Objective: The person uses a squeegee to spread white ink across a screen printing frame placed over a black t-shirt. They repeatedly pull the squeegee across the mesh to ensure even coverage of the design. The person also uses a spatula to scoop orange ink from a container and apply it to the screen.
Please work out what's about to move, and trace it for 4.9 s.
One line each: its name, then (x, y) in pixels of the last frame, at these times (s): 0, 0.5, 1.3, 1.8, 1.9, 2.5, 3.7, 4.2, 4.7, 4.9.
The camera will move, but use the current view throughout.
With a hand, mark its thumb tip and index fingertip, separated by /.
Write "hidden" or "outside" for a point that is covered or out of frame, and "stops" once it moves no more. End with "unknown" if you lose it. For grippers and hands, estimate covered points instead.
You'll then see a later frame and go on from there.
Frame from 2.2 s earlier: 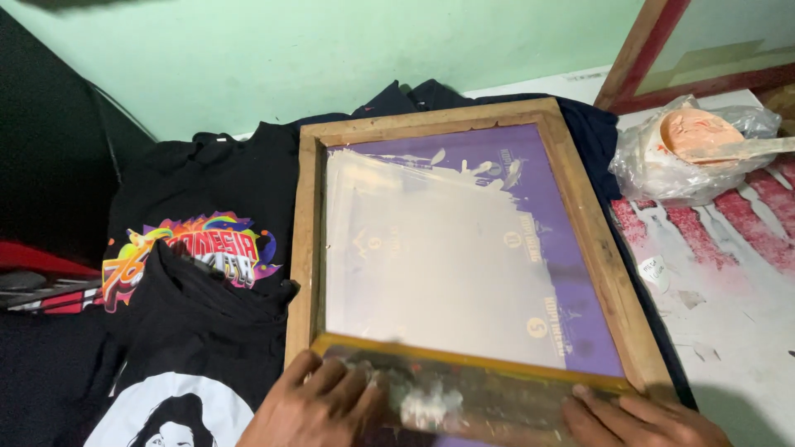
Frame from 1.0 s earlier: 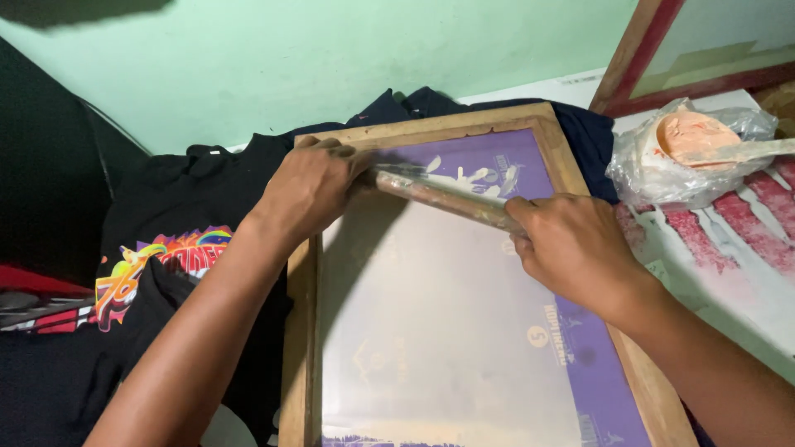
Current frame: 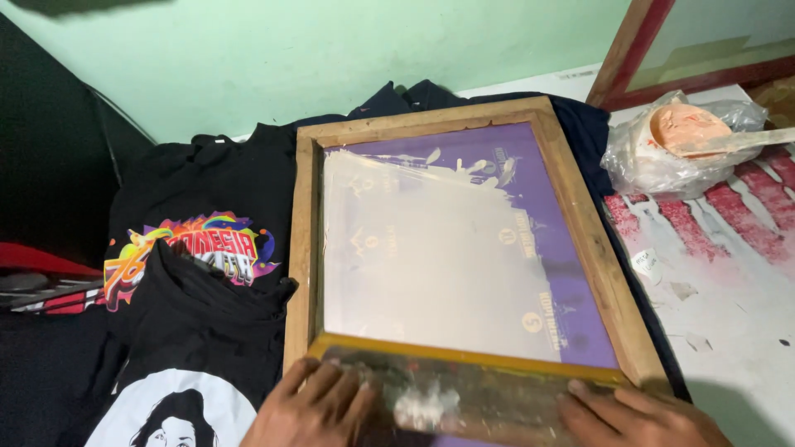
wooden squeegee with yellow blade: (470, 395) (479, 431) (443, 191) (440, 253) (443, 265) (468, 398) (436, 187) (440, 217) (449, 247) (450, 249)
left hand: (362, 380)/(357, 397) (357, 409)/(371, 420) (371, 182)/(364, 172) (361, 257)/(354, 253) (358, 271)/(357, 262) (367, 405)/(366, 399) (362, 166)/(362, 159) (364, 219)/(349, 209) (362, 249)/(350, 252) (370, 254)/(351, 252)
right hand: (588, 420)/(566, 409) outside/(602, 428) (529, 227)/(519, 207) (540, 289)/(522, 283) (547, 308)/(522, 295) outside/(573, 413) (518, 227)/(511, 207) (533, 238)/(520, 227) (552, 262)/(531, 253) (557, 264)/(541, 261)

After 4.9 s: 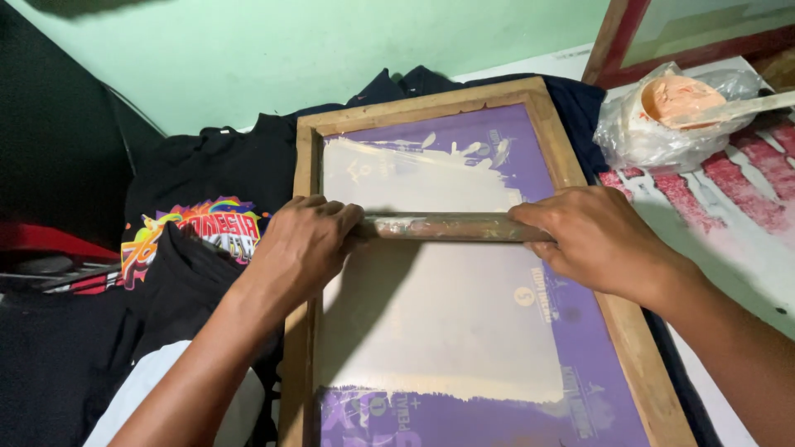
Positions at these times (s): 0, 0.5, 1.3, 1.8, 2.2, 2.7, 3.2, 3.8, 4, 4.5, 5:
wooden squeegee with yellow blade: (442, 227) (444, 231) (452, 270) (458, 348) (468, 401) (478, 254) (443, 198) (444, 303) (450, 343) (482, 325) (452, 176)
left hand: (366, 233)/(349, 232) (354, 237)/(341, 234) (363, 280)/(355, 272) (359, 363)/(360, 356) (367, 391)/(358, 404) (356, 205)/(370, 211) (364, 165)/(378, 162) (351, 290)/(357, 282) (347, 336)/(368, 323) (366, 278)/(372, 273) (372, 128)/(383, 128)
right hand: (547, 239)/(532, 237) (547, 245)/(529, 238) (559, 287)/(518, 263) (581, 382)/(543, 345) (600, 446)/(566, 392) (575, 311)/(554, 262) (517, 251)/(507, 227) (531, 355)/(515, 331) (550, 410)/(535, 384) (580, 379)/(556, 338) (516, 229)/(523, 217)

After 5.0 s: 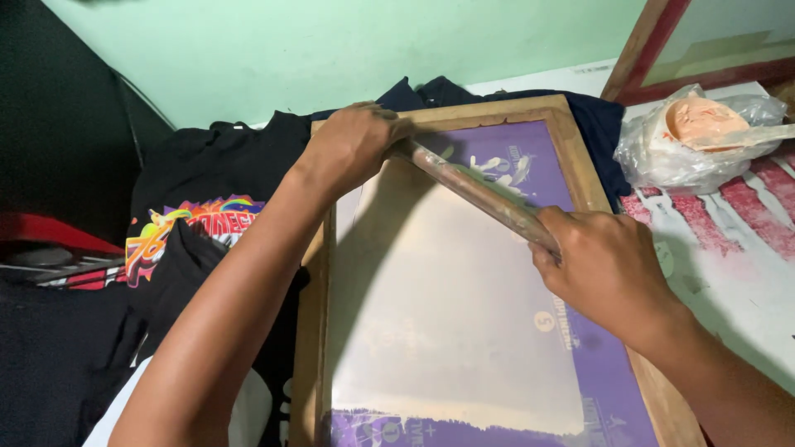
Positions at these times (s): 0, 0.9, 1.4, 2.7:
wooden squeegee with yellow blade: (475, 192) (473, 268) (482, 349) (453, 200)
left hand: (392, 140)/(403, 141) (380, 255)/(369, 251) (367, 356)/(380, 342) (378, 186)/(371, 177)
right hand: (541, 250)/(548, 237) (571, 303)/(544, 279) (601, 376)/(555, 339) (531, 235)/(543, 231)

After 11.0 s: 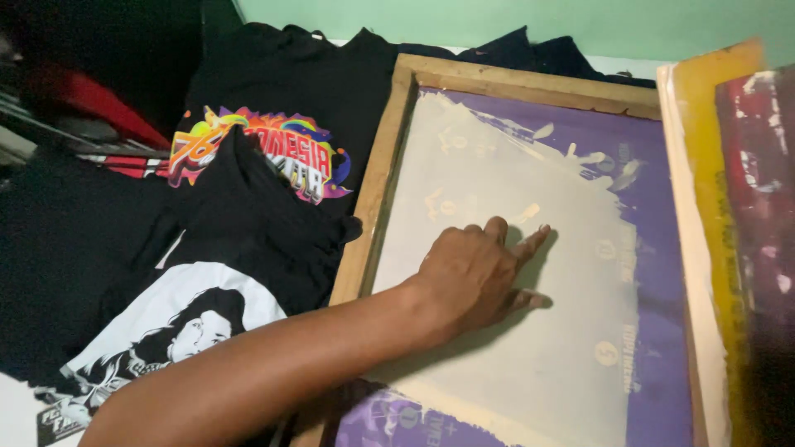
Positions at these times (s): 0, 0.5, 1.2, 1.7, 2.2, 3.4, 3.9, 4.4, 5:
wooden squeegee with yellow blade: hidden hidden (645, 213) (570, 175) (563, 159) (535, 277) (508, 389) (527, 398) (562, 166)
left hand: (539, 303)/(544, 233) (542, 292)/(540, 251) (477, 196)/(518, 107) (431, 117)/(520, 37) (455, 104)/(483, 86) (430, 236)/(436, 234) (415, 367)/(404, 351) (429, 341)/(429, 335) (481, 115)/(487, 99)

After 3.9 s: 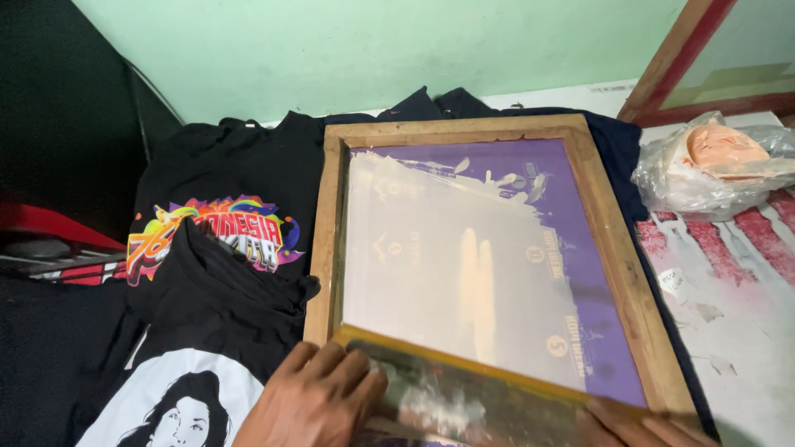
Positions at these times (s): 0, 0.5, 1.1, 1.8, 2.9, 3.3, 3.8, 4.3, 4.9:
wooden squeegee with yellow blade: (472, 400) (496, 405) (472, 191) (470, 310) (513, 367) (481, 201) (466, 219) (471, 265) (485, 320)
left hand: (379, 399)/(367, 387) (383, 370)/(382, 364) (395, 162)/(399, 148) (372, 304)/(369, 303) (383, 328)/(387, 323) (405, 165)/(406, 153) (385, 194)/(380, 186) (381, 258)/(363, 251) (380, 315)/(367, 311)
right hand: outside/(578, 413) (524, 370)/(515, 353) (540, 234)/(556, 226) (576, 357)/(561, 324) (613, 427)/(605, 381) (557, 252)/(575, 242) (541, 262)/(551, 247) (555, 299)/(562, 286) (580, 345)/(575, 335)

